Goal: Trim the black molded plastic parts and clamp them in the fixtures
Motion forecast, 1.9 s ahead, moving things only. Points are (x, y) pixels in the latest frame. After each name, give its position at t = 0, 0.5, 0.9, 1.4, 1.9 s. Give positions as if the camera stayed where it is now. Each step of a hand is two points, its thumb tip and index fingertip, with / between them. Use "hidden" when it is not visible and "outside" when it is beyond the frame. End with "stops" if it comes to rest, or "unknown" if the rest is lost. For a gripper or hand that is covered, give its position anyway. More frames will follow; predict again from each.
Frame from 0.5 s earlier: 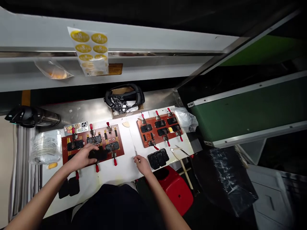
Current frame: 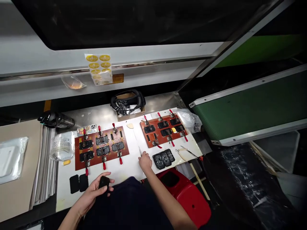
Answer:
black molded plastic part: (104, 184) (105, 188) (110, 190) (104, 183) (92, 204)
slim metal trimming knife: (141, 152) (141, 163) (141, 163) (141, 163) hidden
right hand: (141, 157)/(143, 154) (99, 195)/(99, 186) (109, 196)/(114, 189) (125, 123)/(121, 129) unknown

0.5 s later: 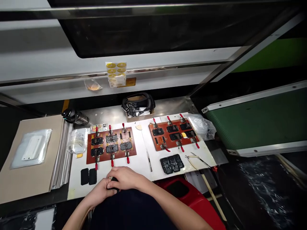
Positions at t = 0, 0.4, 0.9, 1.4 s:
black molded plastic part: (114, 182) (118, 185) (113, 177) (104, 192)
right hand: (110, 185)/(110, 178) (118, 189)/(122, 185) (136, 122)/(132, 128) unknown

